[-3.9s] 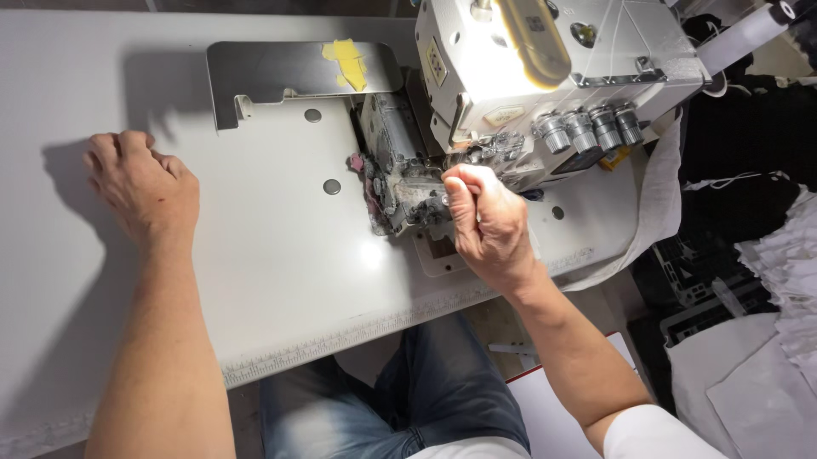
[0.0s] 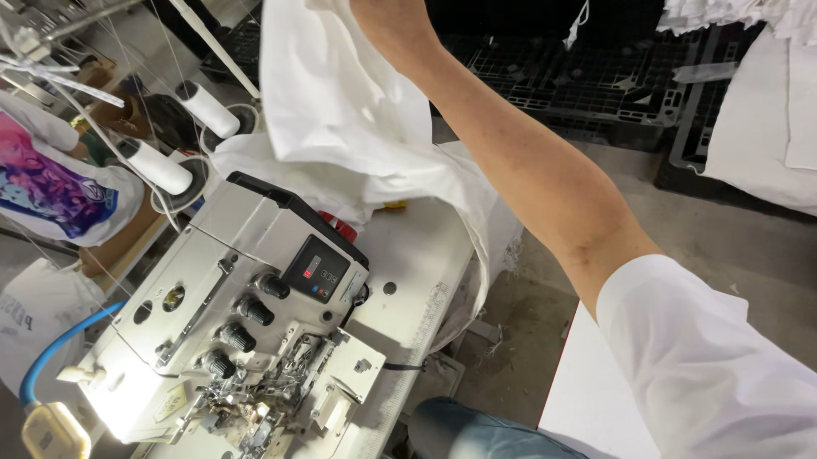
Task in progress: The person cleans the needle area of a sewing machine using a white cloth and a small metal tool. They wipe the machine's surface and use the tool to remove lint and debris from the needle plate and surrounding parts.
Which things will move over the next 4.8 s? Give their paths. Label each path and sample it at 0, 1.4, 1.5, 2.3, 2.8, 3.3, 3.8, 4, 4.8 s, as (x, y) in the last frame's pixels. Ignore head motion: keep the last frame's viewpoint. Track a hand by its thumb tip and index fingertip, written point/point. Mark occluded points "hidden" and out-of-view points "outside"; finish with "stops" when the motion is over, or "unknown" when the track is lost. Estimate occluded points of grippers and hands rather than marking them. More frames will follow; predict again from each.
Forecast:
metal tweezers: hidden (476, 226) (445, 206) hidden hidden hidden hidden hidden hidden
bunch of white fabric pieces: (345, 102) (408, 309) (413, 323) (449, 301) (469, 284) (461, 291) (352, 142) (282, 109) (335, 162)
white fabric piece: hidden (334, 155) (334, 155) (292, 167) (311, 80) (425, 237) hidden hidden hidden
right hand: (344, 2)/(357, 38) (457, 242)/(450, 246) (437, 215)/(449, 221) (305, 168)/(295, 154) (321, 33)/(317, 28) (486, 269)/(451, 193) (372, 145)/(375, 124) (306, 115)/(294, 99) (267, 175)/(281, 180)

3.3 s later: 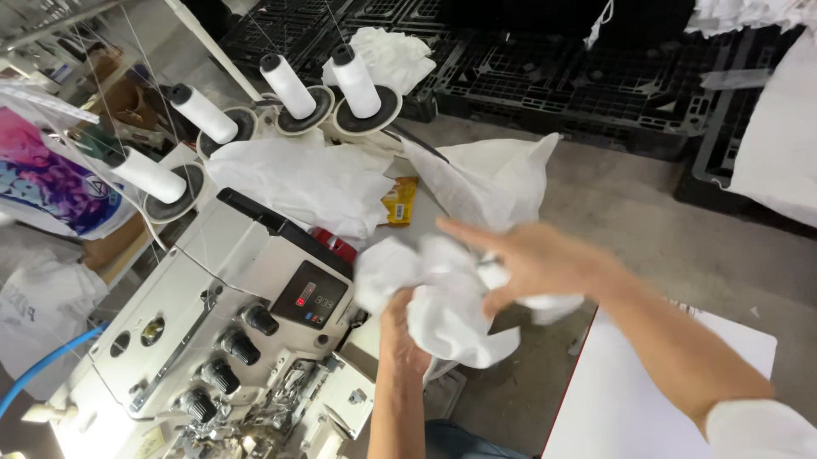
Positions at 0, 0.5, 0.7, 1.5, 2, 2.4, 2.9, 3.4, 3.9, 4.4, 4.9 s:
metal tweezers: hidden hidden hidden hidden hidden (400, 338) (326, 418) outside outside outside outside
small white cleaning cloth: hidden hidden hidden hidden (376, 150) (428, 416) outside outside outside outside outside
bunch of white fabric pieces: (453, 312) (342, 149) (268, 112) (328, 166) (328, 166) hidden hidden hidden hidden hidden hidden
left hand: (426, 280)/(435, 274) (442, 277)/(424, 271) (449, 282)/(438, 276) (463, 285)/(452, 278) (447, 286)/(430, 270) (413, 388)/(383, 346) outside outside outside outside outside
right hand: (473, 307)/(442, 216) (361, 156)/(364, 133) (291, 121)/(277, 104) (252, 181)/(268, 186) (353, 118)/(360, 122) (380, 359)/(379, 349) (329, 400)/(322, 397) outside outside outside outside

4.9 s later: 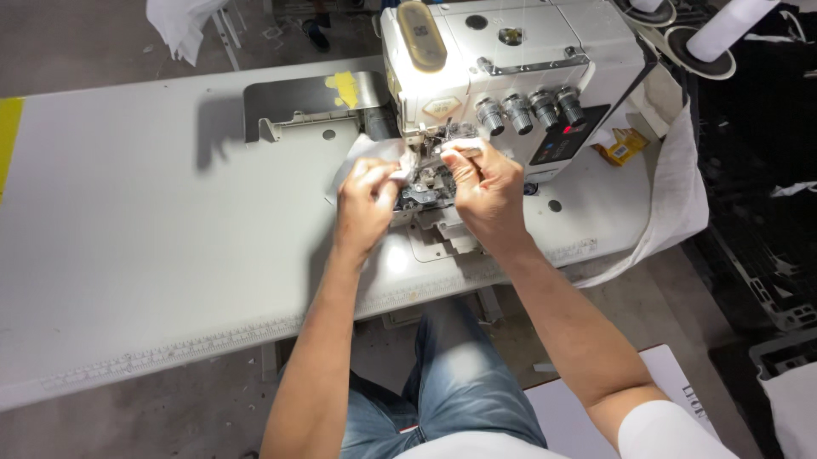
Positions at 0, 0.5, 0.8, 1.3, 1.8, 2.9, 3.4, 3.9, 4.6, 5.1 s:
metal tweezers: (457, 152) (418, 180) (407, 152) (416, 173) (409, 234) hidden (268, 105) (256, 106) (248, 102) (255, 105)
small white cleaning cloth: (374, 163) (385, 184) (375, 179) (389, 183) (350, 199) (324, 150) (291, 174) (289, 161) (270, 173) (297, 160)
left hand: (400, 181)/(399, 172) (378, 206)/(383, 166) (379, 206)/(389, 178) (418, 198)/(415, 168) (332, 210)/(333, 200) (283, 85)/(272, 108) (270, 93)/(273, 113) (266, 98)/(268, 115) (259, 93)/(263, 108) (259, 100)/(266, 109)
right hand: (445, 156)/(444, 158) (418, 178)/(415, 185) (400, 166)/(405, 175) (423, 158)/(420, 165) (432, 259)/(431, 246) (335, 170)/(337, 158) (295, 165)/(292, 165) (291, 158)/(292, 149) (266, 173)/(271, 166) (277, 164)/(284, 160)

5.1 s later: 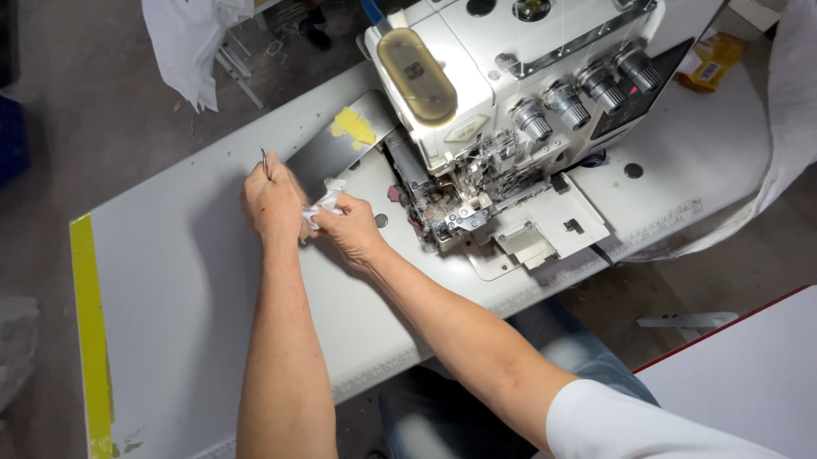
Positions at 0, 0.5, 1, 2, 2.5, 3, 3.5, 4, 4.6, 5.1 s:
metal tweezers: (267, 164) (261, 166) (252, 158) (425, 253) (437, 260) (463, 259) (448, 257) (463, 240) stops
small white cleaning cloth: (324, 204) (331, 192) (336, 224) (356, 209) (239, 183) (130, 248) (398, 144) (380, 143) (394, 191) (400, 216)
left hand: (268, 160)/(279, 163) (263, 163)/(283, 175) (256, 154)/(263, 171) (378, 221)/(375, 202) (253, 188)/(252, 192) (131, 262)/(132, 248) (403, 164)/(407, 145) (373, 158)/(382, 144) (390, 200)/(400, 199) (410, 243)/(408, 241)
right hand: (306, 216)/(311, 209) (341, 192)/(338, 181) (351, 226)/(349, 211) (451, 269)/(444, 264) (466, 273)/(455, 256) (484, 274)/(477, 258) (471, 275)/(461, 265) (482, 264)/(471, 254) stops

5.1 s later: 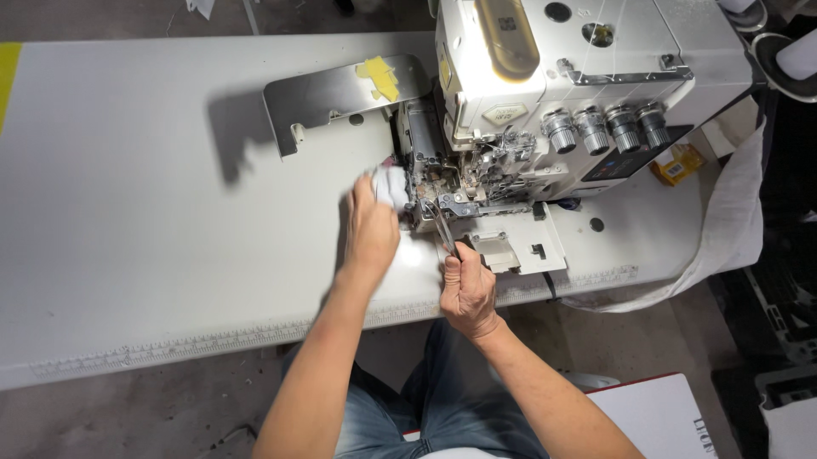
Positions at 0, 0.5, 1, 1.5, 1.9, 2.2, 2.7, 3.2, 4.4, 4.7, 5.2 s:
metal tweezers: (446, 232) (449, 233) (444, 232) (526, 241) (473, 198) (477, 194) (457, 189) (499, 183) (459, 186) (460, 177) (448, 179)
small white cleaning cloth: (391, 187) (383, 201) (404, 203) (427, 213) (418, 211) (414, 210) (405, 209) (419, 201) (410, 208) (422, 207) (417, 219)
left hand: (391, 217)/(388, 215) (391, 209)/(391, 211) (391, 221)/(406, 226) (424, 196)/(445, 201) (418, 198)/(441, 193) (415, 202)/(438, 189) (415, 201)/(435, 186) (416, 196)/(428, 203) (397, 195)/(401, 181) (426, 194)/(427, 178) (416, 198)/(441, 195)
right hand: (453, 262)/(448, 248) (454, 261)/(448, 247) (450, 260)/(446, 245) (524, 255)/(529, 248) (470, 206)/(467, 197) (481, 196)/(478, 194) (450, 203)/(448, 199) (502, 181)/(492, 189) (471, 163)/(455, 179) (471, 174)/(466, 179) (450, 173)/(447, 195)

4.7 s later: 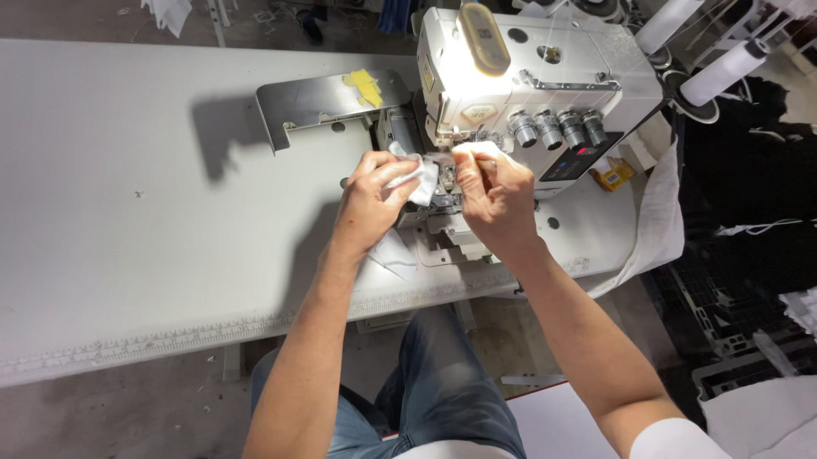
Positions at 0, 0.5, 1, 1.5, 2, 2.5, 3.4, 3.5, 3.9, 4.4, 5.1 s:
metal tweezers: (447, 156) (433, 164) (430, 156) (443, 155) (433, 155) (426, 160) (420, 160) (416, 156) (423, 162) (414, 166) (427, 166)
small white cleaning cloth: (407, 194) (402, 207) (376, 203) (398, 192) (393, 199) (393, 193) (352, 215) stops
left hand: (410, 183)/(412, 168) (401, 187)/(423, 185) (365, 196)/(373, 191) (403, 191)/(393, 197) (398, 187)/(405, 181) (381, 180)/(395, 171) (319, 201)/(321, 189) stops
right hand: (457, 152)/(451, 159) (434, 159)/(431, 180) (437, 142)/(428, 167) (445, 138)/(444, 164) (423, 150)/(427, 169) (437, 147)/(428, 165) (412, 150)/(418, 163) (415, 149)/(418, 160) (421, 149)/(419, 164) (424, 159)/(416, 165) (433, 160)/(425, 171)

